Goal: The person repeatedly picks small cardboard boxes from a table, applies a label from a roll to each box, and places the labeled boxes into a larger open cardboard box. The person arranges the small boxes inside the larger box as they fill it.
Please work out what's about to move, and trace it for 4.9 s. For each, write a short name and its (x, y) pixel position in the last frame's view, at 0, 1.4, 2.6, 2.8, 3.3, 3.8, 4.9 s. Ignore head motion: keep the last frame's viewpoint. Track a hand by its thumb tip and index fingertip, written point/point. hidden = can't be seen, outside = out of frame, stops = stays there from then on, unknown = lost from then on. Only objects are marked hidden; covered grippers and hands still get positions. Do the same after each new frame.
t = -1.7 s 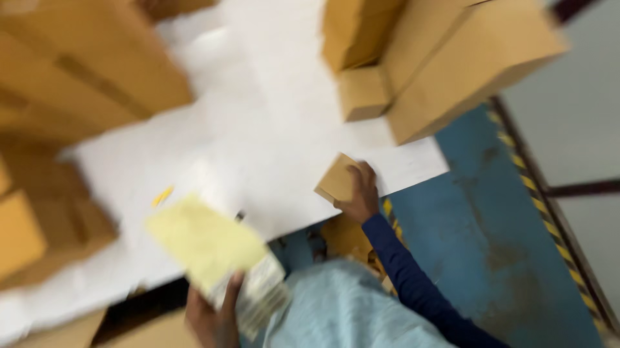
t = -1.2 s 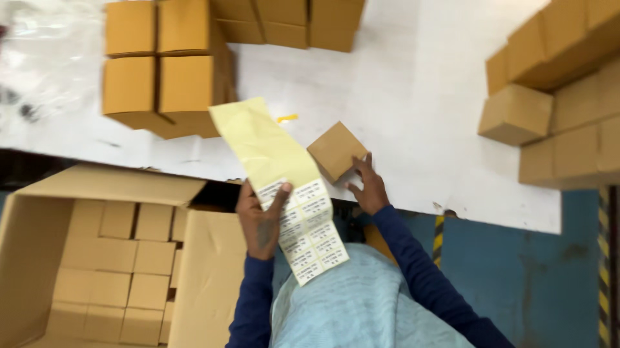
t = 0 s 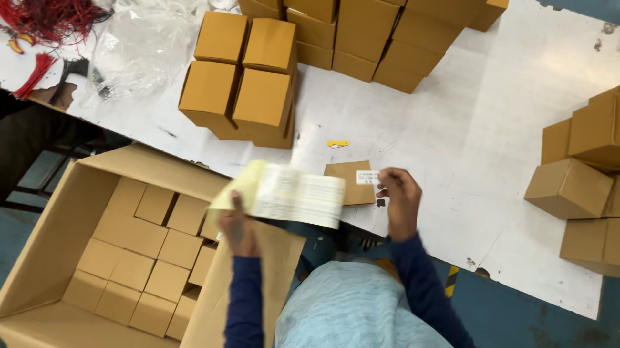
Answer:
yellow label backing sheet: (281, 193) (311, 178) outside outside outside outside hidden
small cardboard box: (349, 182) (356, 172) (29, 335) (19, 324) (40, 298) (32, 300) (32, 300)
small white printed label: (367, 177) (346, 166) (61, 271) hidden hidden hidden hidden
left hand: (237, 191)/(250, 187) (326, 200)/(334, 165) outside outside outside outside unknown
right hand: (382, 174)/(378, 174) (347, 168)/(372, 152) (96, 291)/(59, 275) (57, 282)/(67, 273) (73, 269)/(74, 255) (93, 262)/(87, 248) outside

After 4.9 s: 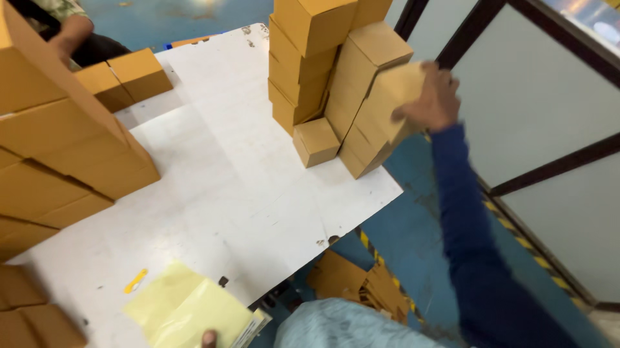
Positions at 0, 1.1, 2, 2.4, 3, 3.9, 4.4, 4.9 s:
small cardboard box: (404, 95) (190, 344) (227, 286) (228, 285) (229, 282) outside outside outside
small white printed label: hidden outside (209, 279) (213, 278) (211, 281) outside hidden hidden
right hand: (393, 122)/(421, 68) outside (213, 270)/(219, 266) (211, 272)/(217, 266) (211, 276)/(217, 260) outside outside outside

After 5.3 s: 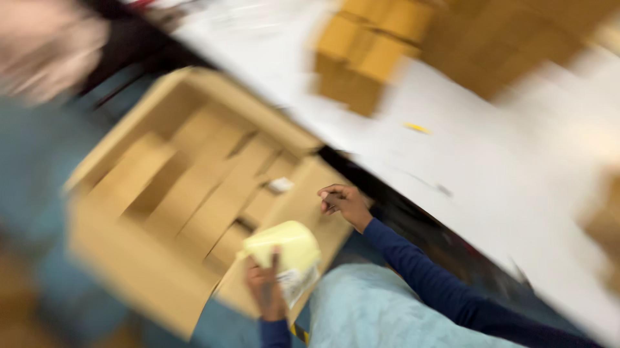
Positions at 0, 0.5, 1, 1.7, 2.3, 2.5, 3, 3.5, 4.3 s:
yellow label backing sheet: (288, 256) (377, 225) (423, 218) (501, 182) (399, 174) (409, 195) (420, 211) (438, 188) (430, 184)
small cardboard box: hidden outside (577, 204) outside outside (586, 179) (609, 175) (568, 173) (558, 180)
small white printed label: hidden hidden hidden hidden (466, 178) (449, 178) (478, 174) (461, 182) (458, 186)
left hand: (277, 254)/(270, 248) (370, 208)/(358, 200) (419, 207)/(408, 199) (502, 173)/(488, 172) (389, 182)/(397, 170) (394, 194)/(407, 164) (415, 219)/(433, 194) (429, 213)/(457, 178) (424, 212)/(455, 183)
right hand: (325, 193)/(321, 194) (576, 208)/(614, 215) (516, 226)/(531, 214) (501, 212)/(520, 191) (478, 180)/(476, 179) (462, 177)/(458, 175) (486, 180)/(484, 178) (468, 180)/(467, 180) (467, 184)/(476, 179)

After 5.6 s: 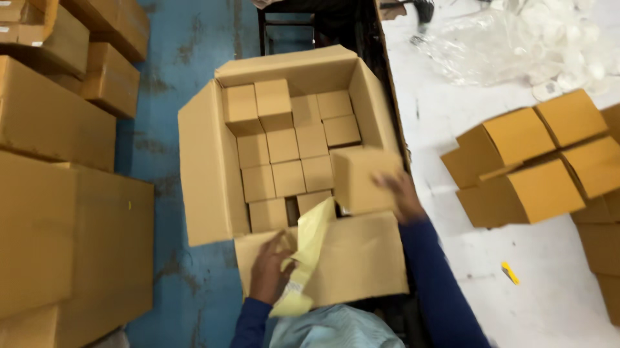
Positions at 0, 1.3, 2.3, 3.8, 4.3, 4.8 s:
yellow label backing sheet: (308, 251) (455, 280) (495, 335) (417, 245) (434, 277) (427, 280)
small cardboard box: (366, 180) hidden (286, 92) stops
left hand: (296, 263)/(293, 252) (430, 291)/(429, 277) (500, 329)/(486, 312) (421, 287)/(458, 273) (442, 316)/(489, 327) (432, 318)/(484, 322)
right hand: (386, 175)/(379, 163) outside outside (501, 342)/(500, 345) (499, 339)/(499, 341) (493, 333)/outside

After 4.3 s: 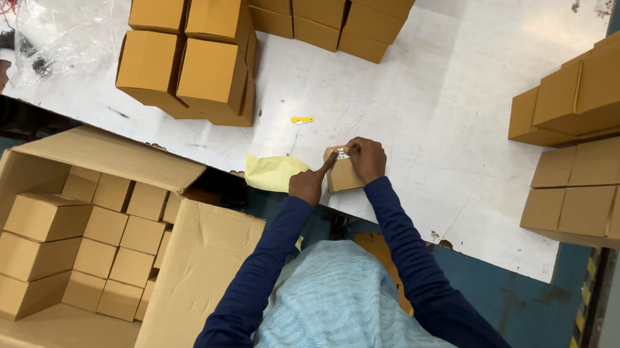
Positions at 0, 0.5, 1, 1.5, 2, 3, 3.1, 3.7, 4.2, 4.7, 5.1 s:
yellow label backing sheet: (274, 174) (276, 180) (282, 233) (170, 308) (187, 252) (208, 238) (198, 240) (120, 282) (250, 215) (296, 198) (305, 204)
small cardboard box: (344, 169) (345, 166) (318, 177) (56, 228) (24, 198) (45, 191) (24, 192) (40, 192) stops
small white printed label: (341, 153) (342, 152) (319, 158) hidden hidden hidden hidden hidden hidden hidden hidden
left hand: (314, 181)/(333, 151) (315, 189)/(329, 152) (280, 237)/(256, 219) (171, 319)/(160, 319) (185, 299)/(179, 296) (195, 291)/(189, 288) (193, 292)/(187, 289) (135, 300)/(131, 290) (240, 209)/(233, 198) (298, 205)/(292, 191) (298, 229)/(295, 211)
right hand: (345, 148)/(348, 148) (340, 149)/(369, 133) (327, 199)/(318, 151) (52, 222)/(46, 185) (8, 189)/outside (63, 181)/(10, 183) (47, 186)/outside outside (475, 183)/(523, 175) (587, 196)/outside (580, 198)/outside

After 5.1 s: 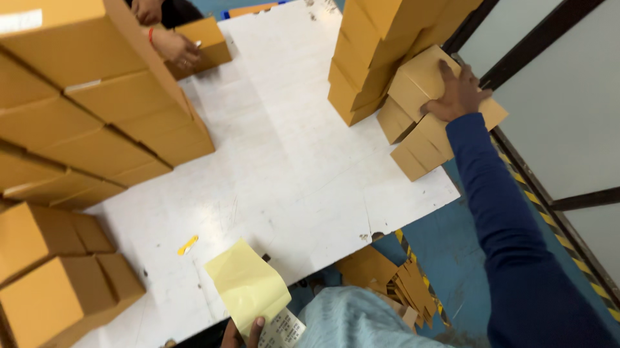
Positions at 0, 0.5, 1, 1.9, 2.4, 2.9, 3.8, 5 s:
yellow label backing sheet: (252, 290) (228, 303) (209, 343) outside outside outside (211, 300) outside
small cardboard box: (423, 80) (276, 240) (195, 300) (195, 300) (195, 300) (195, 300) (251, 255) (215, 300)
small cardboard box: (475, 118) (312, 204) (238, 273) stops
small white printed label: hidden hidden (230, 328) (207, 339) (206, 327) (223, 288) (244, 240) (190, 284)
left hand: (260, 317)/(249, 302) (242, 328)/(231, 320) outside/(200, 332) outside/(190, 339) (175, 344)/(187, 330) outside (241, 279)/(232, 245) outside
right hand: (420, 116)/(440, 64) (309, 241)/(268, 228) (242, 324)/(228, 294) (207, 327)/(194, 317) (213, 318)/(205, 302) (196, 337)/(185, 334) (241, 236)/(247, 233) (221, 321)/(183, 277)

